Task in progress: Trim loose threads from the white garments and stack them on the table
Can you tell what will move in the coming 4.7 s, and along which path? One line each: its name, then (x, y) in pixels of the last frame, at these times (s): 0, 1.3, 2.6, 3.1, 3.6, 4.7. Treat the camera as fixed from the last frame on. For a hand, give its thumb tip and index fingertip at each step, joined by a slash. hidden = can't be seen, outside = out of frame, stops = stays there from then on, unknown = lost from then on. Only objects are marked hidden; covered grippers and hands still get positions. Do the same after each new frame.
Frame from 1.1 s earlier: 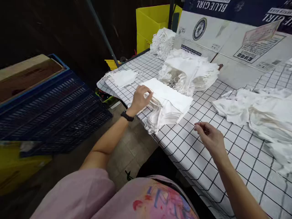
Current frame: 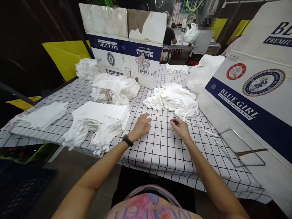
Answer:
white strappy camisole top: hidden (162, 126) (172, 134) (181, 126) (169, 125) (154, 134)
left hand: (149, 124)/(152, 121) (148, 114)/(150, 115) (151, 128)/(153, 127) (146, 123)/(145, 120) (140, 117)/(139, 112) (126, 99)/(127, 97)
right hand: (171, 121)/(169, 122) (182, 115)/(182, 116) (186, 119)/(179, 110) (218, 119)/(211, 109) (197, 120)/(196, 117) (182, 156)/(180, 156)

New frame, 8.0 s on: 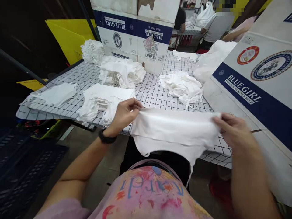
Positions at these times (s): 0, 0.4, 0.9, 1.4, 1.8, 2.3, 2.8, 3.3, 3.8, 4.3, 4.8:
white strappy camisole top: (174, 131) (162, 114) (159, 112) (160, 114) (161, 114) (161, 114) (162, 113) stops
left hand: (136, 111)/(141, 109) (142, 103)/(147, 101) (178, 118)/(181, 112) (180, 123)/(184, 116) (181, 126)/(184, 116) (181, 126)/(185, 116) (182, 126)/(185, 116) (182, 125)/(184, 115) (182, 125)/(185, 115) (190, 125)/(184, 124) (185, 133)/(182, 137)

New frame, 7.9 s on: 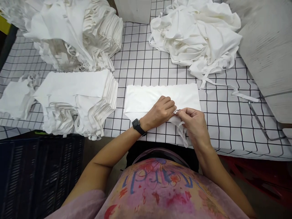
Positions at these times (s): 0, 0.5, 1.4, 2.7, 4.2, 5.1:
white strappy camisole top: (163, 101) (161, 101) (161, 106) (160, 115) (160, 115) (161, 112)
left hand: (176, 108)/(172, 113) (175, 108)/(171, 113) (166, 116)/(173, 110) (141, 145)/(145, 150) (144, 145)/(143, 150) (144, 143)/(143, 149)
right hand: (176, 111)/(178, 118) (178, 111)/(180, 117) (192, 150)/(193, 143) (142, 161)/(145, 165) (151, 152)/(148, 150) (148, 144)/(148, 141)

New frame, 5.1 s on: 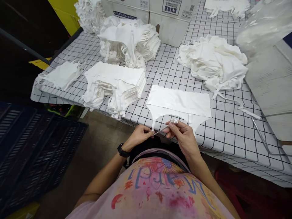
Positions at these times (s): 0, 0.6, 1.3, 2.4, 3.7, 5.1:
left hand: (156, 132)/(153, 138) (153, 130)/(149, 138) (168, 116)/(168, 119) (165, 106)/(164, 107) (165, 105)/(165, 107) (166, 100)/(164, 106)
right hand: (168, 123)/(165, 124) (169, 119)/(166, 119) (166, 120)/(166, 123) (172, 110)/(172, 116) (169, 104)/(169, 108) (168, 103)/(167, 107)

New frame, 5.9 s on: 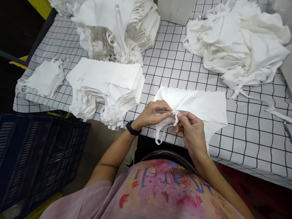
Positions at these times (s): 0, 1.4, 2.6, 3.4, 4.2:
white strappy camisole top: (191, 108) (208, 132) (201, 127) (196, 124) (196, 124)
left hand: (174, 115)/(173, 116) (198, 150)/(195, 149) (176, 119)/(171, 121) (220, 146)/(221, 145) (221, 147)/(221, 144)
right hand: (177, 113)/(177, 118) (202, 145)/(198, 145) (220, 138)/(216, 129) (221, 145)/(223, 145) (219, 144)/(224, 149)

